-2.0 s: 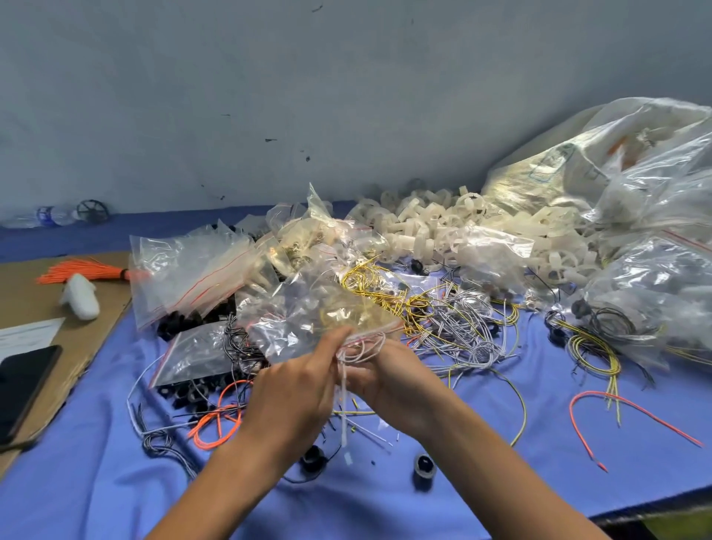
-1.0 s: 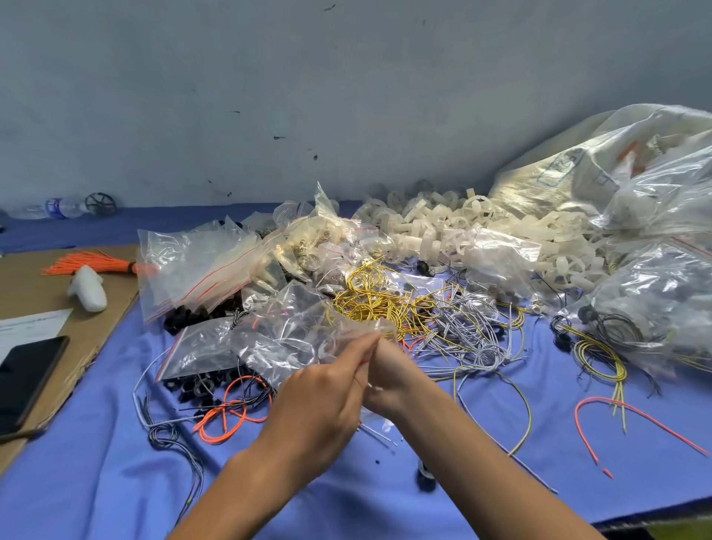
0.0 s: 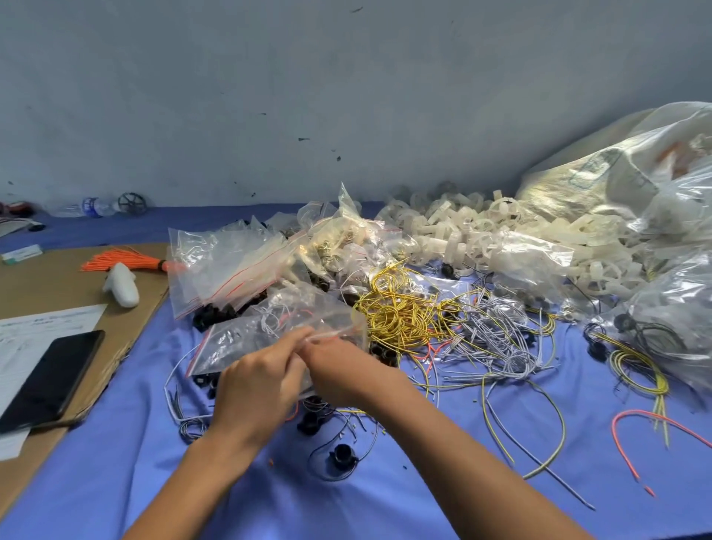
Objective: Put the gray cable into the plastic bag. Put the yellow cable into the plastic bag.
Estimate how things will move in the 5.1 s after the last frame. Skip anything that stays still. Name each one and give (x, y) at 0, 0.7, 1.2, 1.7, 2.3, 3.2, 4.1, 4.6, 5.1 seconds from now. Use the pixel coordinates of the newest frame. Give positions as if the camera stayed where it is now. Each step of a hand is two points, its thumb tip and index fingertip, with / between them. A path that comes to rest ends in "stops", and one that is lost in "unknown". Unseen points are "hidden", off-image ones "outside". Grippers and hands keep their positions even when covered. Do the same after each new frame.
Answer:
clear zip bag with red seal: (300, 317) (309, 320) (315, 319) (319, 319) (323, 321) (332, 333) (149, 285) (173, 293) (252, 276)
coiled gray cable: (284, 312) (309, 325) (321, 324) (327, 326) (291, 324) hidden hidden hidden hidden
coiled yellow cable: hidden (386, 313) (458, 257) (547, 230) (350, 366) (358, 339) (178, 354) (179, 365) (252, 337)
coiled black cable: hidden hidden hidden hidden hidden hidden (314, 338) (361, 273) (419, 261)
left hand: (299, 358)/(315, 325) (287, 325)/(296, 307) (308, 324)/(310, 306) (316, 325)/(317, 308) (338, 335)/(342, 309) (310, 340)/(330, 307) (54, 218)/(90, 201) (91, 223)/(125, 210) (197, 211)/(219, 199)
right hand: (320, 364)/(303, 355) (394, 329)/(385, 322) (463, 263)/(452, 257) (539, 241)/(541, 238) (349, 360)/(335, 358) (301, 350)/(299, 357) (338, 347)/(317, 332) (370, 273)/(366, 273) (438, 269)/(418, 262)

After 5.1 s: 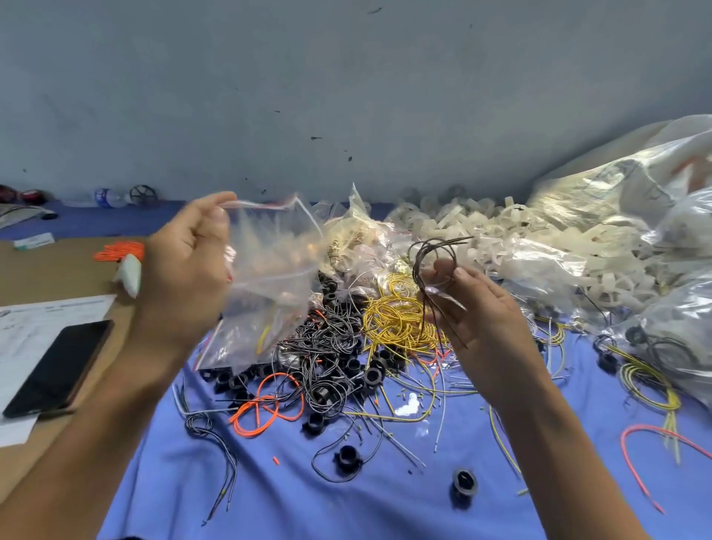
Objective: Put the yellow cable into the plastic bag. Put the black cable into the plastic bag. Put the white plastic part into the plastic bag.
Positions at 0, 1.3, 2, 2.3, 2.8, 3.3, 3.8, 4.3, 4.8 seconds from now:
clear zip bag with red seal: (267, 273) (379, 352) (304, 317) (327, 331) (353, 335) (346, 332) (334, 333) hidden hidden
coiled yellow cable: (265, 334) hidden (305, 376) (307, 382) (311, 391) (311, 399) (326, 349) hidden hidden
coiled black cable: (434, 265) hidden (297, 351) (314, 359) hidden hidden hidden hidden hidden
black plastic ring: (347, 459) (347, 459) (372, 446) (440, 340) (367, 359) hidden hidden hidden hidden
black plastic ring with gray rim: (464, 484) (464, 484) (464, 484) (464, 484) (464, 484) (464, 468) hidden hidden hidden
left hand: (216, 206)/(238, 194) (344, 324)/(368, 311) (249, 244)/(275, 239) (279, 261)/(304, 255) (323, 277)/(344, 268) (304, 265)/(327, 258) (283, 268)/(309, 260) unknown
right hand: (453, 273)/(432, 265) (365, 383)/(347, 388) (367, 454)/(362, 442) (438, 348)/(443, 332) (376, 325)/(360, 287) (455, 479)/(435, 464) (402, 372)/(396, 347) unknown

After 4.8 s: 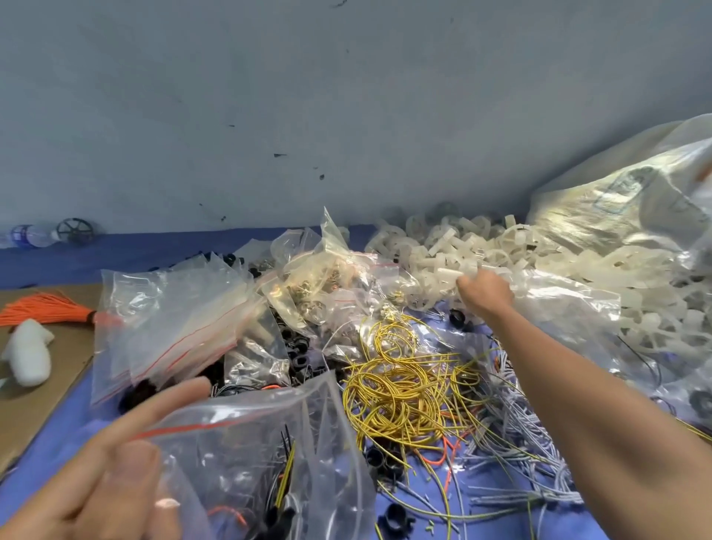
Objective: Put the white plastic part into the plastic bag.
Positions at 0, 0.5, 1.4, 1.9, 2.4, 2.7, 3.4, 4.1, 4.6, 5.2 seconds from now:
small clear packet of hardware: hidden hidden hidden hidden hidden (363, 329) (367, 238) (402, 433) outside outside

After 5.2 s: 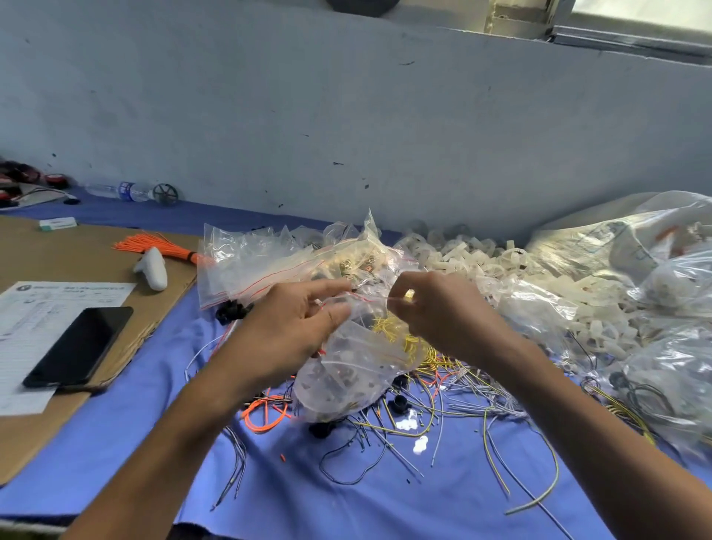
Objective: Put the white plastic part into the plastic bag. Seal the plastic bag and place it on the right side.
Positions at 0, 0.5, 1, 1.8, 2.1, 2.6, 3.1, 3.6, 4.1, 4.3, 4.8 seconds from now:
clear zip bag with red seal: (354, 356) (413, 400) (439, 400) (454, 417) (455, 420) (453, 417) (451, 413) (450, 418) (593, 340) (687, 300) (588, 315)
coiled yellow cable: hidden (412, 453) (427, 442) (443, 458) (442, 461) (442, 460) (437, 455) (436, 453) (571, 341) hidden hidden
coiled black cable: hidden hidden (426, 448) (438, 459) (438, 462) (437, 459) (430, 454) (500, 395) (552, 351) (615, 311) (597, 328)
white plastic wheel parts: (339, 384) (435, 448) (449, 446) (463, 459) (464, 463) (462, 462) (457, 460) (448, 459) (572, 365) hidden hidden
small clear packet of hardware: (354, 373) (421, 424) (449, 427) (455, 436) (456, 439) (453, 438) (452, 436) (448, 435) hidden hidden hidden
left hand: (352, 307)/(356, 283) (375, 368)/(364, 337) (384, 340)/(385, 339) (414, 345)/(414, 348) (412, 353)/(409, 354) (402, 356)/(400, 357) (389, 348)/(388, 349) (395, 349)/(398, 349) (381, 362)/(381, 351) (377, 359)/(372, 351) (344, 368)/(353, 361)
right hand: (389, 299)/(389, 304) (445, 314)/(424, 310) (489, 325)/(474, 327) (420, 352)/(419, 347) (441, 360)/(439, 357) (496, 370)/(498, 369) (538, 367)/(543, 368) (469, 436)/(463, 416) (656, 356)/(656, 364) outside (522, 415)/(525, 397)

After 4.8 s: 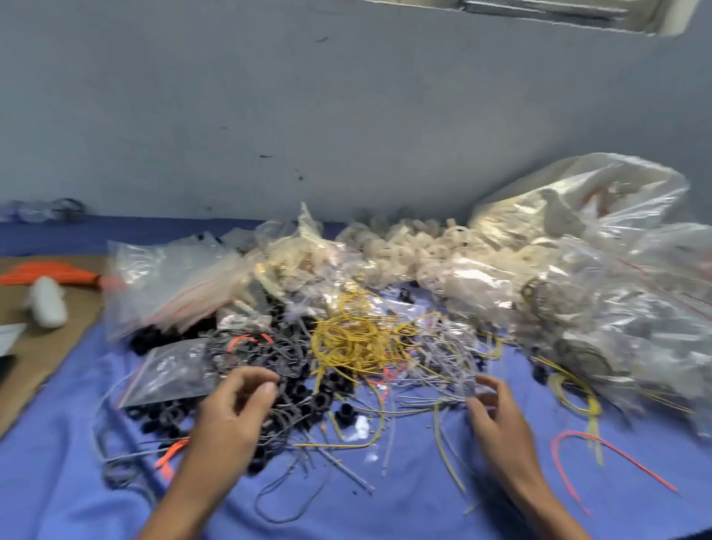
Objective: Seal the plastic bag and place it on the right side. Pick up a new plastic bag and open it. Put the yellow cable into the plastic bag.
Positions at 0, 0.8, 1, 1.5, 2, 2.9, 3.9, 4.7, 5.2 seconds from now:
clear zip bag with red seal: hidden (184, 279) (183, 279) (178, 268) (183, 281) (282, 309) (283, 334) (235, 330) (224, 344)
left hand: (271, 389)/(278, 381) (170, 304)/(174, 312) (177, 308)/(169, 308) (171, 276)/(173, 291) (193, 298)/(187, 298) (287, 329)/(265, 343) (248, 349)/(257, 326) (205, 333)/(226, 314) (172, 325)/(194, 301)
right hand: (471, 401)/(472, 382) (457, 425)/(456, 402) (457, 415)/(455, 402) (458, 419)/(457, 402) (451, 412)/(456, 400) (312, 338)/(311, 342) (309, 360)/(301, 345) (296, 368)/(280, 350) (339, 344)/(346, 305)

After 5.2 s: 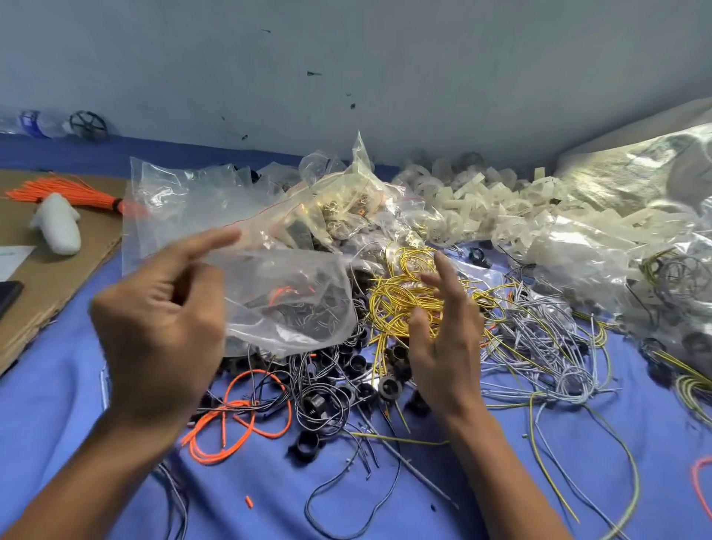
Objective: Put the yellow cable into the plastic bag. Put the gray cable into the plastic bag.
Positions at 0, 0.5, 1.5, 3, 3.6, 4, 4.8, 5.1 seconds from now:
clear zip bag with red seal: (278, 295) (277, 277) (277, 306) (289, 321) (300, 309) stops
coiled yellow cable: hidden (430, 303) (411, 305) (232, 313) (233, 290) (233, 287) (228, 290) (227, 292)
coiled gray cable: (570, 382) (570, 382) (570, 382) (570, 382) (553, 351) (571, 369) (605, 388) (598, 347)
left hand: (207, 261)/(239, 229) (238, 263)/(245, 223) (293, 317)/(286, 280) (307, 327)/(329, 298) (290, 308)/(297, 288) (285, 307)/(291, 285) (287, 313)/(293, 291) (291, 312)/(298, 289)
right hand: (416, 309)/(434, 259) (425, 303)/(427, 296) (397, 314)/(397, 316) (292, 343)/(292, 330) (531, 339)/(539, 345) (572, 346)/(552, 343) (600, 400)/(610, 398) (586, 327)/(593, 333)

